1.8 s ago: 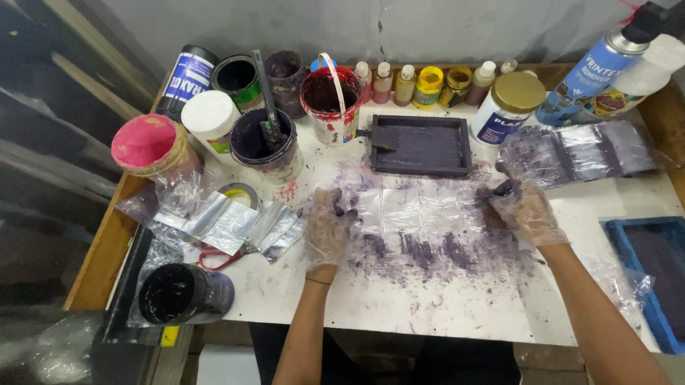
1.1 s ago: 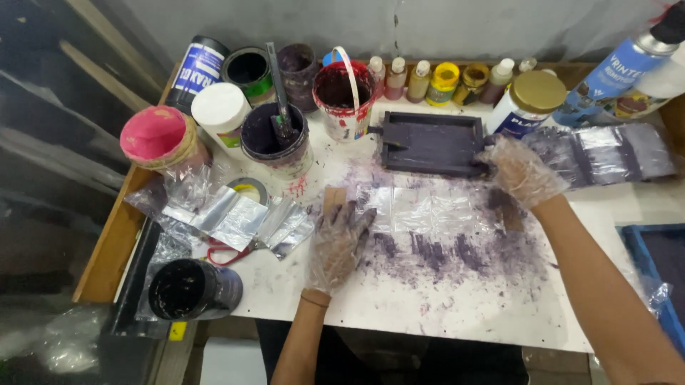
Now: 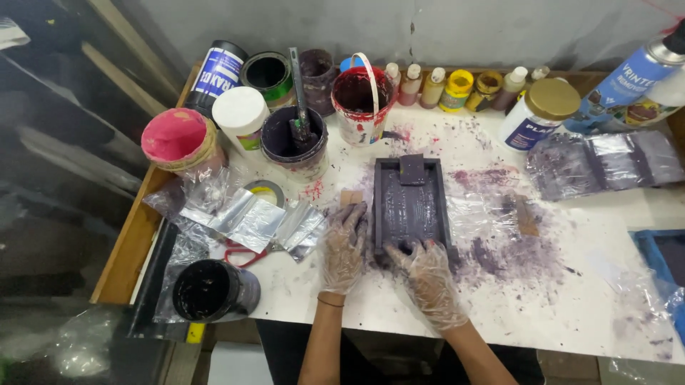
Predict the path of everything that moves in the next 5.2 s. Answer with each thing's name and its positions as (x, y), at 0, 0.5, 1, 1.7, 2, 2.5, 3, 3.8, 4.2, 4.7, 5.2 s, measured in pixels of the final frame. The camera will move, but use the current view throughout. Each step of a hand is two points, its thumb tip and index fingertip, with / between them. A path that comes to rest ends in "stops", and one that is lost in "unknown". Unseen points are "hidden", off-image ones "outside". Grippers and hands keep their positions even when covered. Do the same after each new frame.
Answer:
small dark screen-printing frame: (410, 210) (408, 209) (416, 209) (412, 206) (412, 209) (414, 211) (414, 208) (403, 209) (367, 208) (434, 218) (451, 218)
small ink-covered squeegee card: (412, 169) (410, 171) (414, 169) (416, 207) (413, 245) (409, 181) (410, 167) (410, 167) (367, 164) (434, 174) (449, 176)
left hand: (362, 231)/(364, 205) (403, 251)/(384, 203) (402, 266)/(388, 211) (403, 264)/(387, 212) (402, 265)/(385, 215) (400, 267)/(387, 218) (374, 224)/(364, 195) (373, 212)/(362, 203) (343, 215)/(332, 218) (407, 218)/(397, 215) (428, 218)/(408, 221)
right hand: (386, 261)/(408, 244) (419, 239)/(408, 214) (415, 177)/(409, 160) (420, 212)/(409, 212) (419, 255)/(412, 249) (414, 184)/(408, 167) (496, 207)/(492, 186) (497, 237)/(493, 203) stops

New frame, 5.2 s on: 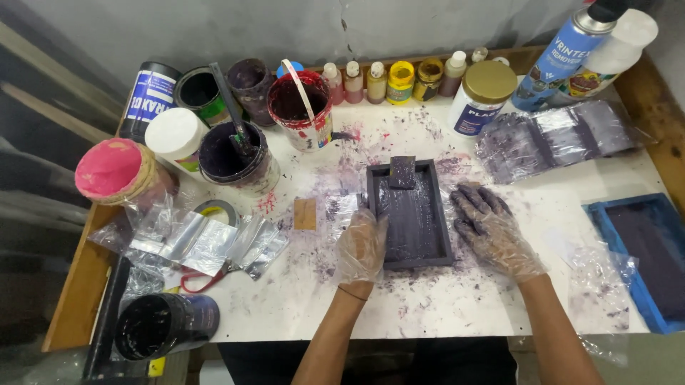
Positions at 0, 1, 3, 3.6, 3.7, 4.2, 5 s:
small ink-covered squeegee card: (402, 172) (402, 173) (403, 173) (410, 234) (410, 249) (410, 187) (415, 192)
left hand: (387, 217)/(369, 222) (405, 266)/(374, 230) (409, 269)/(377, 227) (407, 273)/(379, 232) (407, 275)/(376, 231) (403, 279)/(378, 233) (410, 278)/(374, 228)
right hand: (457, 227)/(452, 196) (406, 170)/(403, 151) (416, 158)/(408, 167) (436, 232)/(406, 223) (436, 243)/(405, 237) (425, 189)/(411, 180) (425, 190)/(411, 187)

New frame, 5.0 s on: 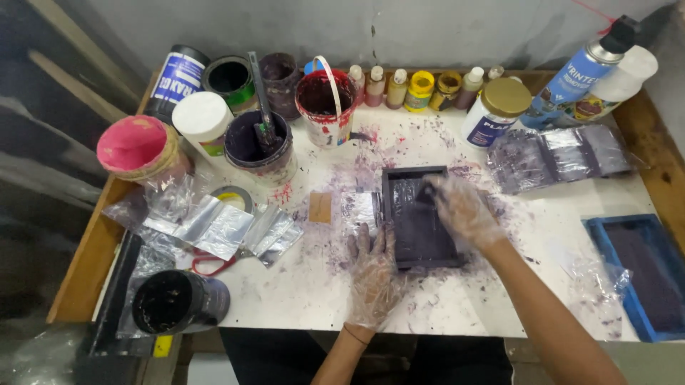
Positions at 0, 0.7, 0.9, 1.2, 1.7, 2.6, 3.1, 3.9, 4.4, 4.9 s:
small dark screen-printing frame: (421, 217) (420, 214) (421, 215) (422, 219) (468, 206) (524, 225) (430, 221) (417, 216) (418, 214) (419, 210)
small ink-covered squeegee card: (427, 194) (417, 173) (417, 173) (417, 173) (469, 159) (520, 171) (424, 175) (412, 172) stops
left hand: (423, 272)/(390, 223) (382, 252)/(367, 220) (377, 252)/(367, 220) (374, 253)/(364, 221) (379, 250)/(362, 221) (369, 244)/(354, 213) (356, 236)/(329, 215) (363, 240)/(334, 216) (401, 259)/(392, 224) (402, 265)/(395, 227)
right hand: (437, 192)/(424, 189) (436, 157)/(425, 146) (455, 191)/(444, 161) (451, 172)/(447, 169) (486, 171)/(495, 146) (547, 185)/(549, 160) (454, 186)/(450, 167) (437, 186)/(435, 168) (448, 191)/(440, 168) (416, 173)/(414, 177)

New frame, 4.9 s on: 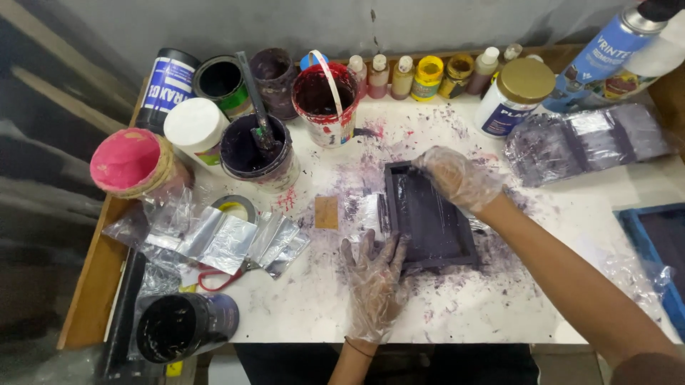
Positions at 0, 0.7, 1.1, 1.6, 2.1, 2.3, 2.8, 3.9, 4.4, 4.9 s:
small dark screen-printing frame: (430, 214) (429, 213) (427, 217) (430, 215) (423, 213) (427, 213) (505, 206) (461, 221) (469, 222) (470, 218)
small ink-covered squeegee card: (421, 171) (433, 187) (436, 216) (427, 161) (424, 168) (426, 169) (512, 154) (461, 176) (463, 172) (459, 201)
left hand: (414, 276)/(405, 236) (417, 274)/(405, 237) (418, 272)/(403, 237) (418, 270)/(405, 235) (374, 255)/(361, 219) (375, 254)/(356, 222) (373, 250)/(347, 225) (375, 250)/(352, 225) (472, 274)/(435, 237) (471, 269)/(437, 236)
right hand: (426, 169)/(424, 173) (455, 196)/(429, 184) (460, 210)/(431, 200) (430, 148)/(428, 131) (453, 217)/(464, 199) (459, 215)/(469, 200) (536, 210)/(547, 186) (508, 230)/(503, 198) (459, 177)/(461, 160) (476, 198)/(448, 190)

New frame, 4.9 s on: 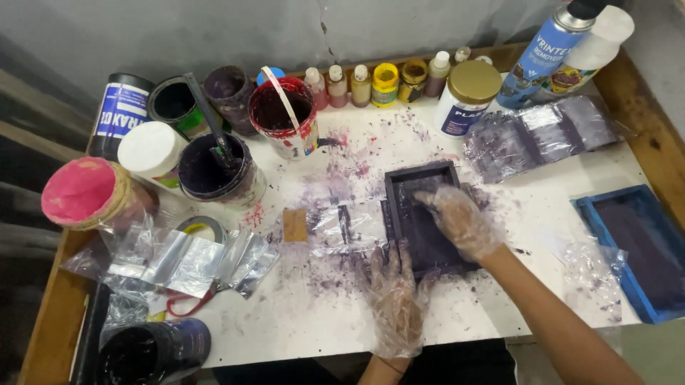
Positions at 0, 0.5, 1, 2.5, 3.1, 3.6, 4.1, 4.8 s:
small dark screen-printing frame: (431, 219) (427, 220) (426, 220) (427, 217) (512, 219) (481, 210) (392, 156) (385, 147)
small ink-covered squeegee card: (426, 201) (432, 234) (432, 242) (421, 172) (505, 166) (463, 160) (349, 155) (344, 150)
clear plastic sleeve strip: (358, 225) (358, 225) (358, 225) (358, 225) (358, 225) (358, 225) (358, 225) (360, 252)
left hand: (436, 269)/(401, 240) (433, 278)/(403, 244) (436, 279)/(402, 241) (324, 252)/(317, 224) (322, 250)/(314, 227) (305, 253)/(287, 230) (318, 216)/(316, 203) (312, 216)/(315, 211)
right hand: (441, 197)/(414, 192) (450, 226)/(427, 226) (447, 235)/(425, 230) (441, 230)/(458, 204) (543, 215)/(561, 205) (515, 194)/(516, 184) (396, 128)/(395, 119) (356, 193)/(349, 188)

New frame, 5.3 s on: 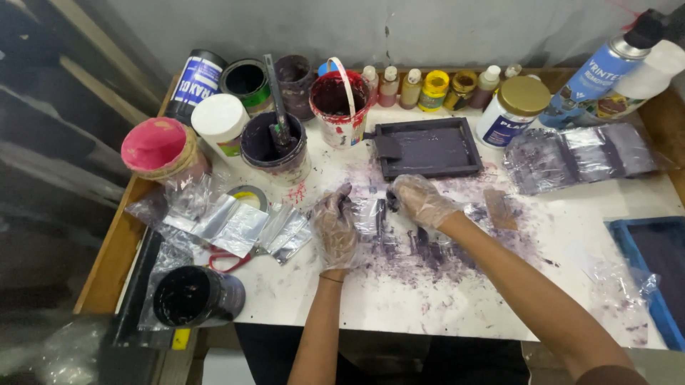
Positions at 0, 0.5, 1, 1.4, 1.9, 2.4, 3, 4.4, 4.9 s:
clear plastic sleeve strip: (412, 221) (411, 228) (419, 220) (415, 219) (433, 229) (569, 182) (560, 162) (564, 147) (564, 147)
clear plastic sleeve strip: (286, 232) (286, 232) (286, 232) (286, 232) (286, 232) (286, 232) (286, 232) (286, 232) (304, 218)
left hand: (346, 203)/(350, 189) (373, 206)/(377, 193) (365, 212)/(365, 189) (351, 208)/(348, 183) (372, 207)/(368, 183) (524, 176)/(513, 160) (550, 143)/(545, 130) (473, 204)/(476, 175) (306, 236)/(302, 225)
right hand: (403, 203)/(400, 195) (400, 215)/(396, 192) (407, 207)/(398, 196) (455, 212)/(436, 199) (505, 225)/(499, 214) outside outside (532, 225)/(529, 204) (322, 224)/(322, 203)

